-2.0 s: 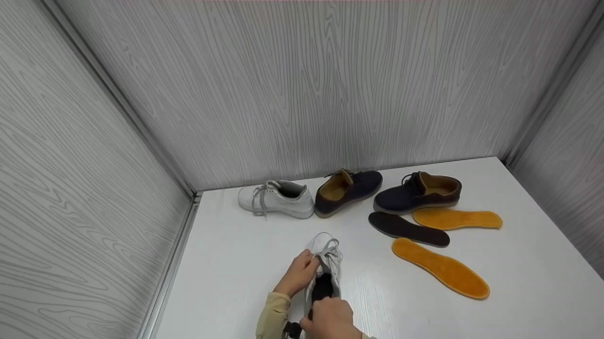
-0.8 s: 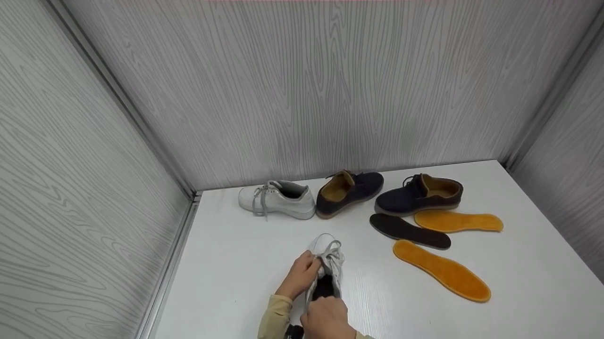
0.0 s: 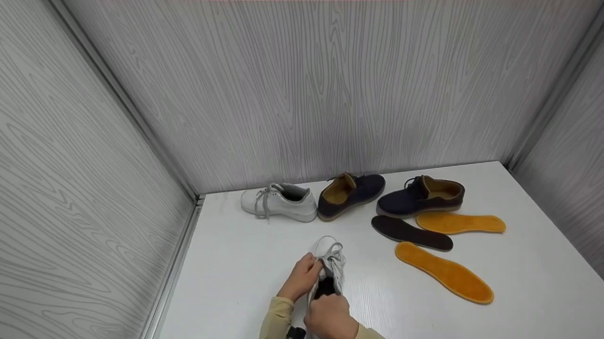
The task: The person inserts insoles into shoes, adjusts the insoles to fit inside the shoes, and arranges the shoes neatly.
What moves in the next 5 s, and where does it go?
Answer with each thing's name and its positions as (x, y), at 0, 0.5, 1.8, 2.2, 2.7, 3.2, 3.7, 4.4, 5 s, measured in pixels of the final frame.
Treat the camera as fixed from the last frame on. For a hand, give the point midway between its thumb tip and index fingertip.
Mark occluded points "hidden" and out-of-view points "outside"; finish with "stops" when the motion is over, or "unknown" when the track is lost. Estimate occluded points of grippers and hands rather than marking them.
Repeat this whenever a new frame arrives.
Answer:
right hand: (314, 314) (318, 316) (313, 292) (315, 300) (313, 308) (314, 312) (316, 307) (315, 301) (314, 295)

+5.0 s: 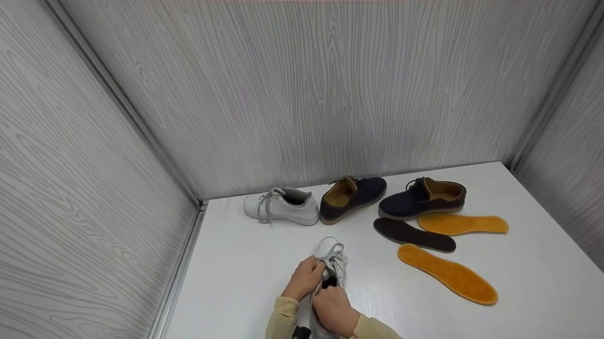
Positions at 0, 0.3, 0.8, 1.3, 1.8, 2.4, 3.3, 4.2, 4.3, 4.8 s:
dark brown insole: (329, 282) (329, 284) (329, 287) (328, 286) (329, 285) (329, 285) (275, 286) stops
left hand: (316, 261) (316, 261) (316, 262) (316, 261) (316, 261) (315, 262) (317, 267) (311, 287) (312, 287) (303, 279)
right hand: (317, 299) (320, 305) (322, 312) (327, 312) (321, 312) (318, 307) (335, 284) (336, 290) (336, 291) (329, 282)

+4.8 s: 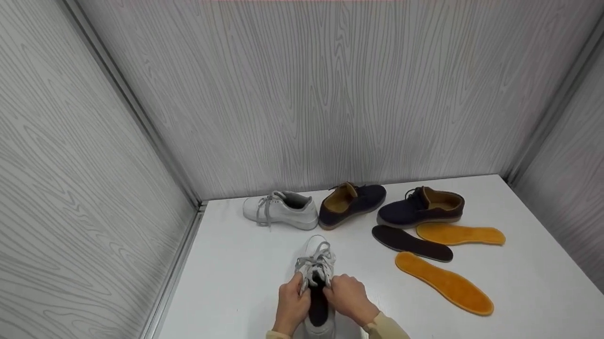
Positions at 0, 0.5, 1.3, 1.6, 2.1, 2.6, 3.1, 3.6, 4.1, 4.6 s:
white sneaker: (317, 285) (302, 281) (280, 281) stops
left hand: (301, 283) (284, 277) (261, 274) (255, 272) (254, 270) (256, 270) (255, 271) (255, 270) (254, 250) (262, 230)
right hand: (327, 287) (310, 281) (287, 278) (283, 275) (283, 274) (282, 276) (282, 277) (282, 277) (290, 267) (312, 234)

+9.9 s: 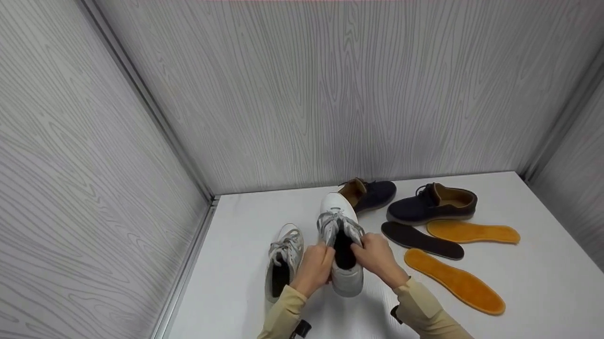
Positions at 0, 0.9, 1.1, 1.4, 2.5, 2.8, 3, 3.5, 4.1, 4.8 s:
white sneaker: (342, 243) (345, 257) (344, 258) (343, 263) (341, 270) stops
left hand: (328, 248) (331, 264) (331, 264) (329, 267) (327, 274) (327, 273) (328, 273) (327, 273) (330, 248) (331, 241)
right hand: (355, 244) (357, 262) (357, 262) (356, 267) (351, 273) (350, 273) (351, 273) (351, 272) (341, 251) (342, 244)

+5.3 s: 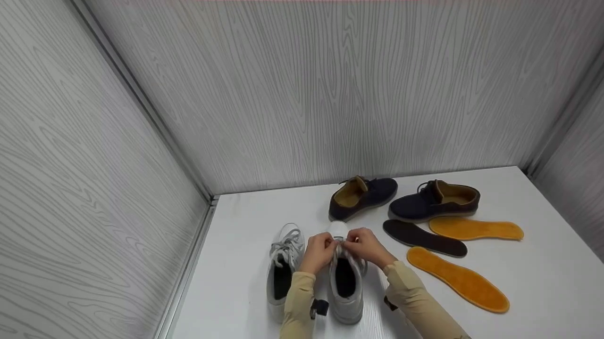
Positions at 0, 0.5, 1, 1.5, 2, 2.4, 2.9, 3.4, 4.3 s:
dark brown insole: (425, 239) (425, 239) (425, 239) (425, 239) (426, 238) (425, 238) (425, 239) (413, 241) (389, 233)
left hand: (332, 239) (332, 238) (331, 238) (335, 231) (351, 222) (367, 210) (372, 214) (367, 222) (353, 212)
right hand: (342, 241) (341, 240) (342, 241) (378, 233) (408, 237) (410, 239) (410, 238) (399, 243) (381, 236)

